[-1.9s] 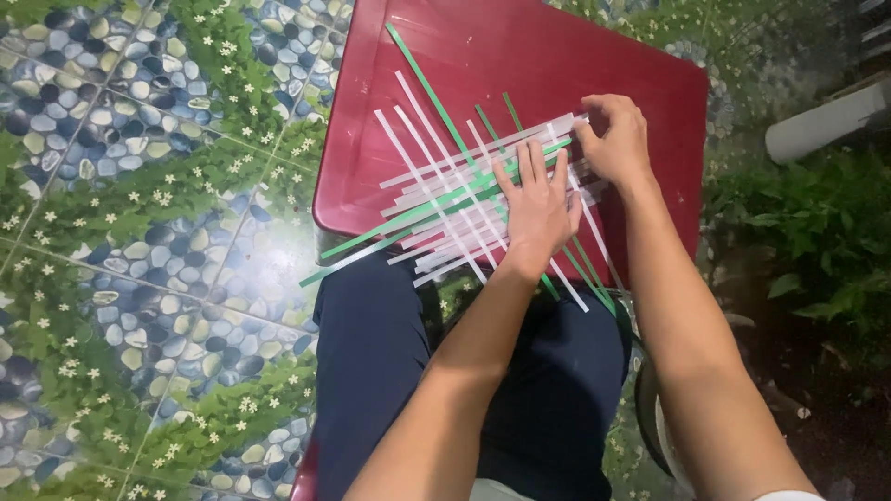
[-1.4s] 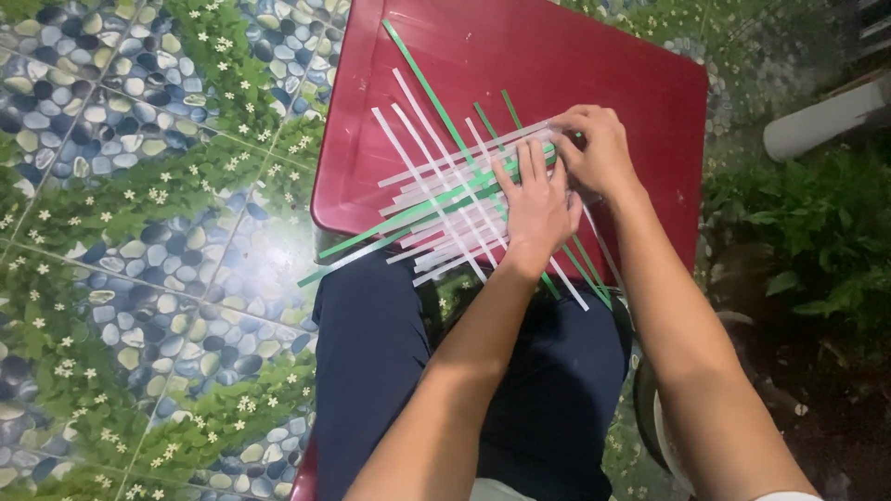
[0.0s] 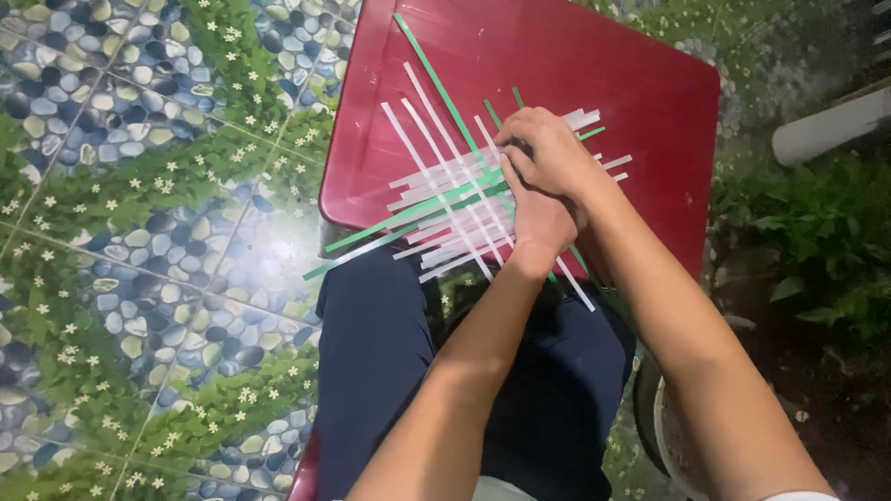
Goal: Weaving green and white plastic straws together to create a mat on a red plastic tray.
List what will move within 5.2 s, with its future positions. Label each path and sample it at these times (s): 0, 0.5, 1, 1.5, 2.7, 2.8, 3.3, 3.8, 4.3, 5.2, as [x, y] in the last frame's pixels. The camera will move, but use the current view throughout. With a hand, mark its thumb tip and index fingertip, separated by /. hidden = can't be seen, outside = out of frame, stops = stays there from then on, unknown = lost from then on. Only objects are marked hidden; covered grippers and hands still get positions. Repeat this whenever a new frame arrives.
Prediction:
translucent white plastic straw: [476, 152] [476, 152] [476, 152] [476, 152] [476, 152] [476, 152] [476, 152] [476, 152] [476, 152] [500, 143]
left hand: [571, 198]/[560, 162] [573, 208]/[562, 176] [596, 165]/[564, 126] [567, 178]/[540, 134] [555, 191]/[534, 146] [553, 190]/[533, 145] [552, 191]/[533, 146] [550, 191]/[533, 145] [549, 191]/[537, 143] [547, 190]/[526, 141]
right hand: [506, 151]/[500, 146] [512, 148]/[503, 144] [607, 208]/[611, 183] [597, 253]/[604, 229] [606, 242]/[606, 223] [606, 243]/[607, 224] [606, 240]/[608, 221] [605, 237]/[607, 222] [606, 236]/[606, 223] [598, 119]/[606, 94]

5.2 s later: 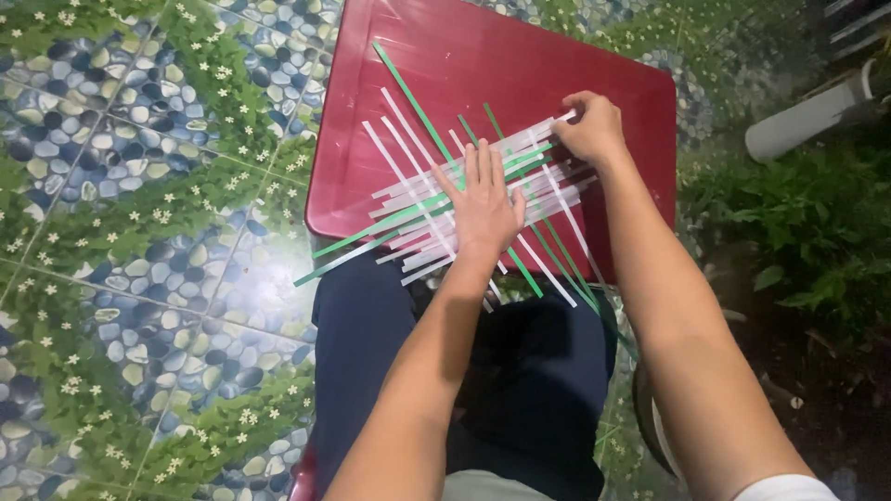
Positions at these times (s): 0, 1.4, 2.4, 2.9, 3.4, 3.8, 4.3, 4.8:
translucent white plastic straw: [473, 154] [464, 160] [471, 155] [549, 85] hidden hidden hidden hidden
right hand: [560, 126]/[566, 103] [541, 123]/[555, 111] [559, 120]/[556, 121] [642, 96]/[643, 87] [638, 158]/[631, 148] [561, 211]/[558, 191] [563, 213]/[565, 196] [577, 200]/[575, 187]

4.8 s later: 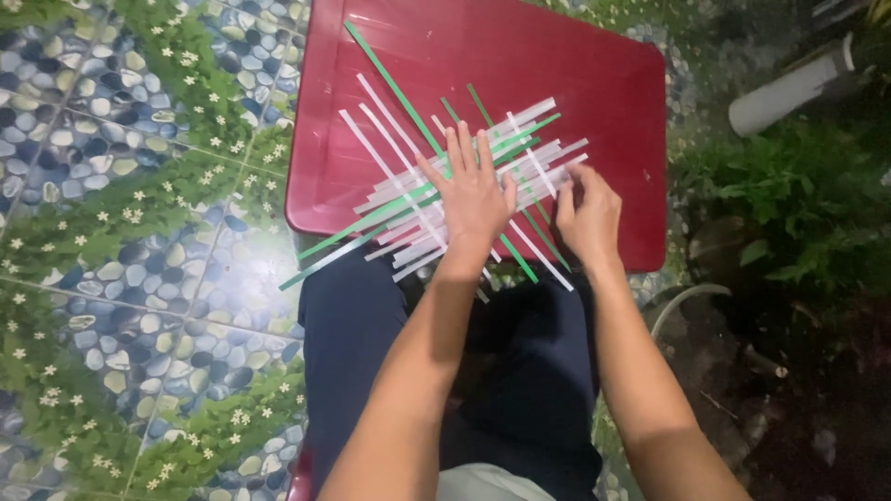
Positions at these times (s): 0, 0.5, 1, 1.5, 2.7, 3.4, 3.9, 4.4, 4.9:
left hand: [506, 176]/[481, 131] [504, 177]/[479, 131] [504, 174]/[479, 131] [505, 177]/[480, 132] [498, 171]/[477, 133] [478, 167]/[450, 129] stops
right hand: [568, 183]/[566, 170] [534, 170]/[532, 160] [531, 164]/[524, 156] [537, 154]/[538, 143] [526, 156]/[537, 146] [529, 159]/[526, 140] [527, 156]/[519, 149] [523, 157]/[512, 153] [519, 165]/[508, 160]

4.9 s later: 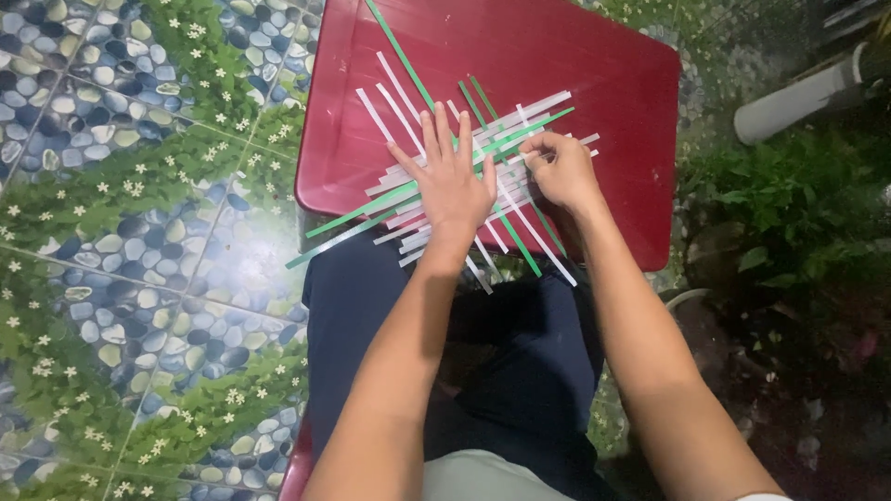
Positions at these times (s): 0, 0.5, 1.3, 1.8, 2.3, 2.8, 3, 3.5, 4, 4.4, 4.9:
woven mat of green and white straws: [468, 180] [468, 180] [468, 180] [470, 178] [474, 171] [483, 167] stops
translucent white plastic straw: hidden [650, 242] [621, 214] [603, 197] [606, 202] [606, 209] stops
left hand: [490, 157]/[466, 114] [489, 157]/[465, 114] [489, 156]/[465, 112] [489, 156]/[465, 113] [498, 156]/[481, 111] [509, 148]/[505, 104] [509, 147]/[508, 105] [500, 145]/[506, 105] stops
right hand: [532, 157]/[521, 151] [531, 159]/[520, 151] [529, 160]/[526, 148] [528, 165]/[513, 148] [529, 171]/[523, 160] [534, 177]/[525, 155] [536, 176]/[527, 159] [533, 177]/[515, 148] [538, 174]/[518, 143] [537, 174]/[518, 145] [536, 172]/[520, 133]

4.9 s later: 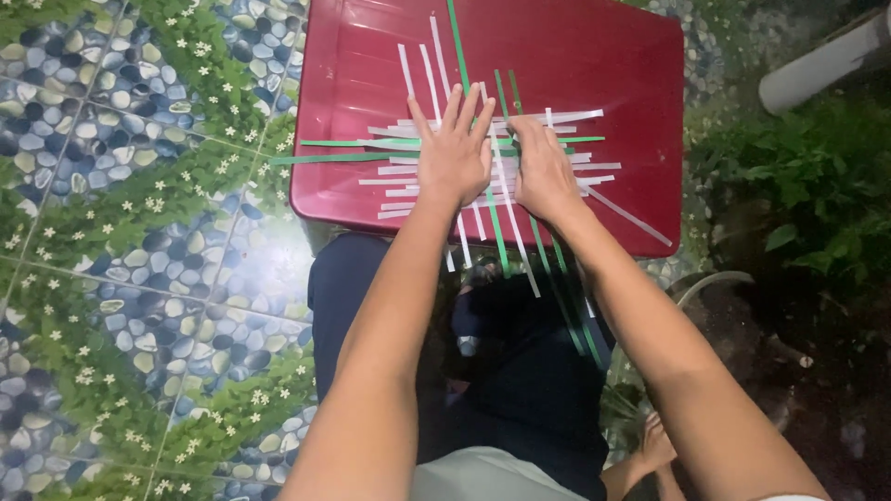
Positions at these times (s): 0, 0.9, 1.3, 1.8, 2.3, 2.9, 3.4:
translucent white plastic straw: [601, 198] [597, 185] [596, 186] [598, 187] [597, 182] [589, 187] [627, 207]
right hand: [530, 163]/[509, 124] [521, 165]/[498, 110] [521, 169]/[503, 116] [517, 170]/[500, 108] [522, 160]/[491, 98] [507, 154]/[487, 103] [558, 159]/[555, 118]

